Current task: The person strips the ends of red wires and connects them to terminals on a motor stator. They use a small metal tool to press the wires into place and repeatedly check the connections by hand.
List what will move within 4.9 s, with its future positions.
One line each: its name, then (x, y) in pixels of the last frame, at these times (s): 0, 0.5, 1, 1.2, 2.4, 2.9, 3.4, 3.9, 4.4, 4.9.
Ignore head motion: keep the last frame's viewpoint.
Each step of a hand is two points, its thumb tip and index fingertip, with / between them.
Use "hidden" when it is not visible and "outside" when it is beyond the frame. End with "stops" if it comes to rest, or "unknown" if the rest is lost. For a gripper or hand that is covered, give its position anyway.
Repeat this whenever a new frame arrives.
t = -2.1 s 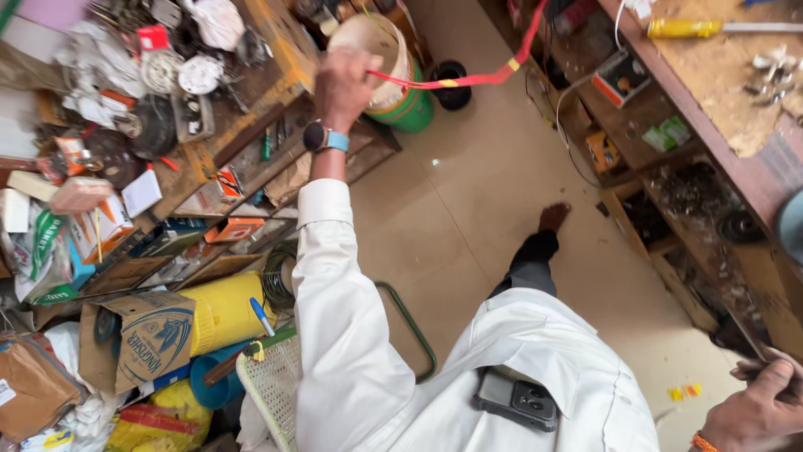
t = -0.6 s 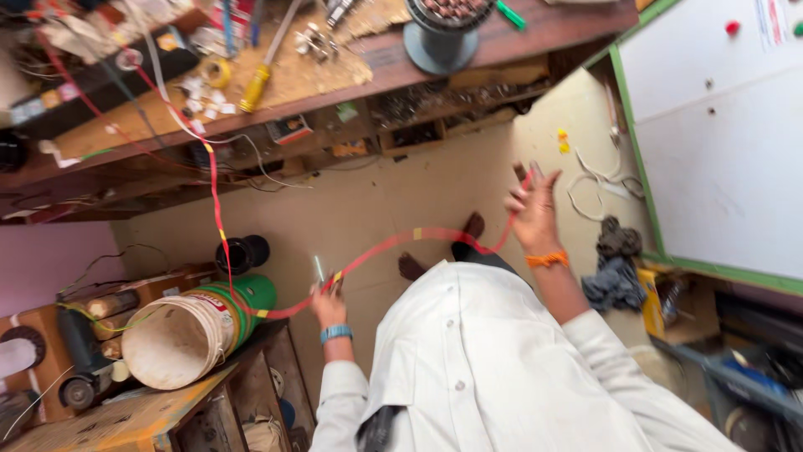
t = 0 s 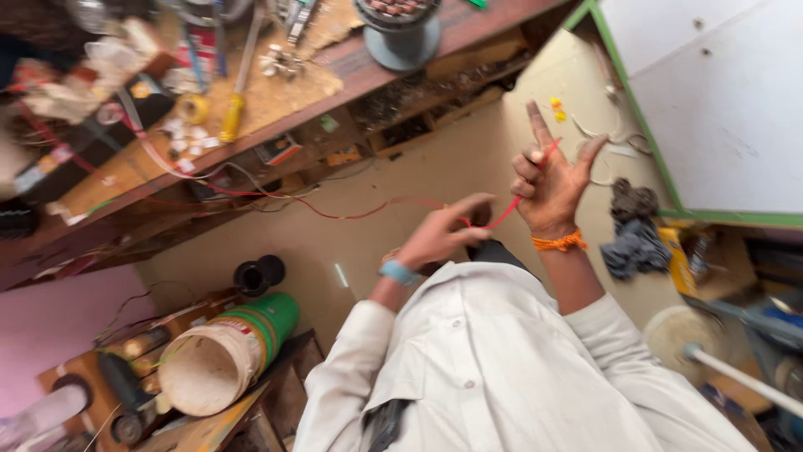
red test lead wires: (499, 218) (481, 187) (448, 177) (451, 145) (313, 87) (246, 135) (252, 177) (331, 290) (276, 219) (271, 216)
left hand: (488, 233)/(492, 200) (482, 197)/(484, 170) (449, 177)/(454, 173) (444, 140)/(447, 135) (301, 90)/(308, 85) (208, 141)/(215, 131) (202, 190)/(206, 181) (275, 326)/(278, 319) (219, 237)/(223, 229) (215, 226)/(219, 217)
right hand: (620, 129)/(534, 100) (485, 161)/(472, 159) (454, 196)/(450, 190) (458, 142)/(450, 146) (484, 1)/(476, 20) outside/(519, 15) outside outside outside outside

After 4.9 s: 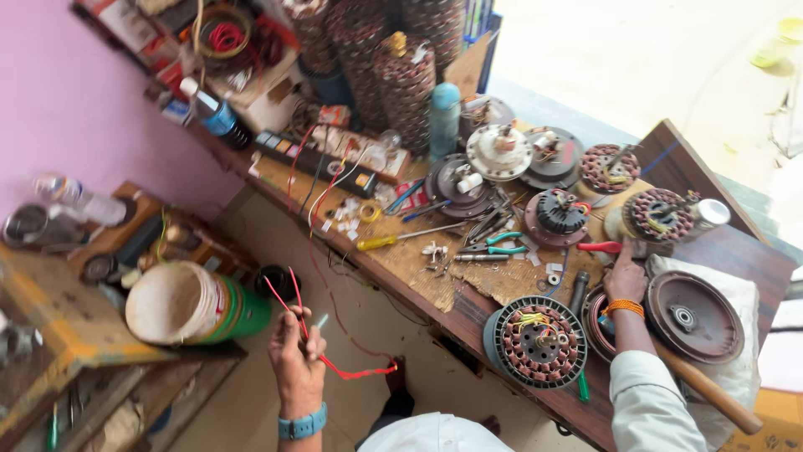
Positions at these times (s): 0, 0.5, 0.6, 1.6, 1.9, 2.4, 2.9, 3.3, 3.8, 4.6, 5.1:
red test lead wires: (316, 353) (343, 344) (353, 343) (420, 318) (434, 325) (427, 330) (401, 313) (398, 302) (416, 333) (399, 345) (417, 353)
wooden-handled knife: hidden hidden (614, 233) outside outside outside outside outside outside outside outside
left hand: (288, 317)/(296, 315) (327, 305)/(337, 304) (339, 303)/(349, 303) (404, 282)/(412, 281) (416, 282)/(424, 284) (412, 290)/(419, 292) (395, 278)/(402, 279) (396, 269)/(403, 271) (401, 299)/(409, 301) (383, 314)/(392, 315) (413, 317)/(419, 320)
right hand: (603, 261)/(632, 213) (616, 250)/(618, 232) (612, 245)/(619, 235) outside/(638, 437) outside outside/(677, 440) (605, 440)/(597, 424) (593, 451)/(588, 440) (666, 442)/(661, 429) outside (630, 444)/(627, 442)

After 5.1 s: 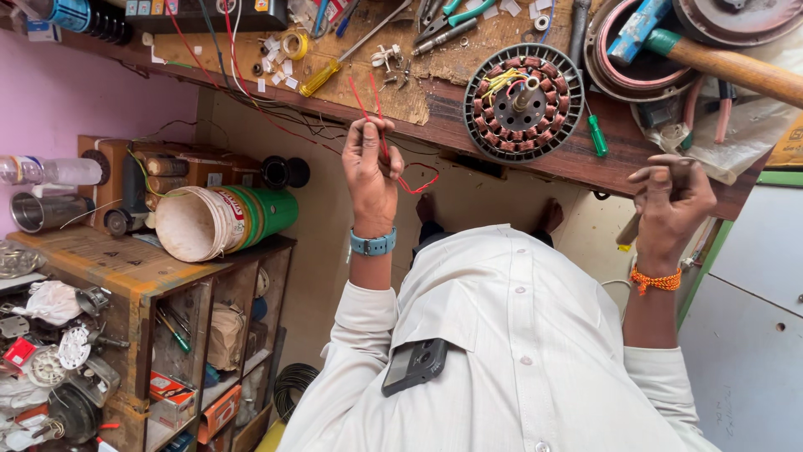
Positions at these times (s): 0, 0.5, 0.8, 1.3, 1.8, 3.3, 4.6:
red test lead wires: (389, 163) (374, 177) (370, 185) (371, 188) (399, 172) (403, 167) (466, 182)
wooden-handled knife: (650, 203) (587, 113) (599, 99) (600, 64) (645, 148) (604, 177) (651, 111)
left hand: (367, 126)/(377, 128) (352, 147)/(364, 148) (346, 160)/(358, 160) (347, 162)/(360, 163) (381, 141)/(393, 144) (386, 137)/(398, 141) (456, 179)/(468, 182)
right hand: (655, 160)/(653, 162) (517, 92)/(550, 87) (532, 89)/(550, 82) (590, 78)/(579, 49) (633, 146)/(634, 124) (571, 154)/(574, 150) (573, 166)/(563, 159)

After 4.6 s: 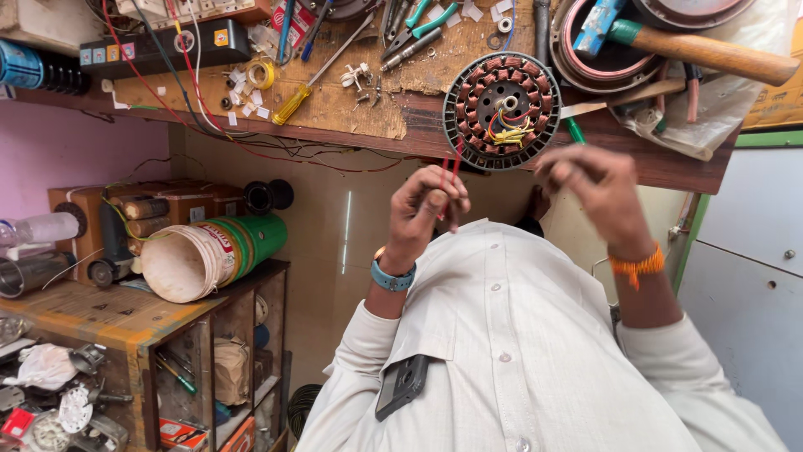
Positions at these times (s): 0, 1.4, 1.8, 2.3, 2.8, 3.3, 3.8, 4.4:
red test lead wires: (449, 195) (545, 218) (523, 231) stops
left hand: (438, 193)/(452, 193) (504, 183)/(514, 185) (495, 184)/(505, 186) (493, 189)/(502, 191) (496, 185)/(506, 187) (493, 178)/(503, 179) stops
right hand: (553, 164)/(542, 158) (624, 183)/(622, 179) (561, 198)/(562, 186) (553, 198)/(553, 191) stops

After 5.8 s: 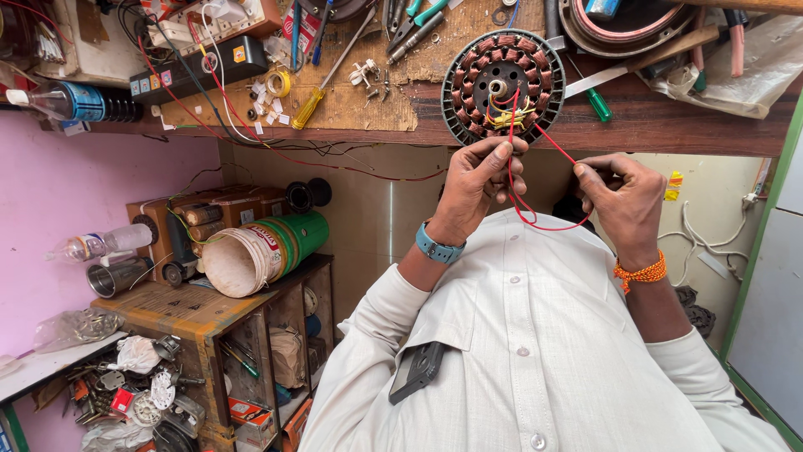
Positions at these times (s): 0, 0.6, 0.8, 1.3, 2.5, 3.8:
red test lead wires: (529, 218) (530, 223) (530, 224) (528, 222) (442, 196) (352, 208)
wooden-handled knife: (635, 64) (635, 64) (635, 64) (635, 64) (635, 64) (565, 150)
left hand: (504, 147)/(522, 147) (499, 145)/(517, 145) (499, 146)/(517, 146) (497, 147)/(517, 146) (423, 201)/(441, 193) (324, 203)/(337, 189)
right hand: (580, 166)/(579, 167) (580, 170)/(579, 170) (579, 170)/(578, 171) (578, 167)/(577, 170) (583, 106)/(594, 96) (554, 151)/(554, 130)

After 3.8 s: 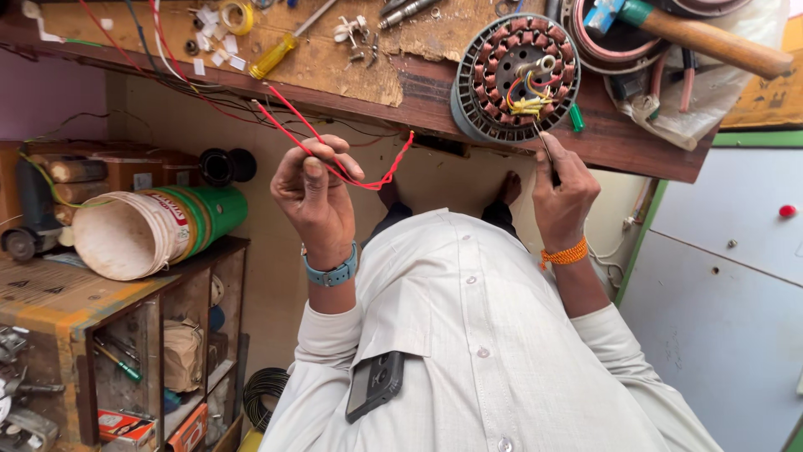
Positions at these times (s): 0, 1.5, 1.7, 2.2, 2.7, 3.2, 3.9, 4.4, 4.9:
red test lead wires: (345, 176) (359, 155) (361, 152) (369, 143) (459, 168) (501, 189) (564, 168) (580, 182) (588, 183)
wooden-handled knife: (548, 153) (545, 145) (546, 144) (607, 142) (667, 51) outside stops
left hand: (313, 165)/(328, 152) (332, 135)/(350, 124) (337, 133)/(354, 122) (352, 131)/(368, 123) (453, 170)/(463, 162) (503, 197)/(511, 190) (509, 169)/(523, 165) (510, 174)/(512, 162) (509, 173)/(513, 163)
right hand: (541, 152)/(546, 132) (552, 152)/(550, 130) (553, 151)/(551, 128) (603, 140)/(603, 132) (683, 23)/outside (691, 55)/(701, 37) (641, 104)/(624, 105) (643, 100)/(641, 93) (638, 101)/(637, 98)

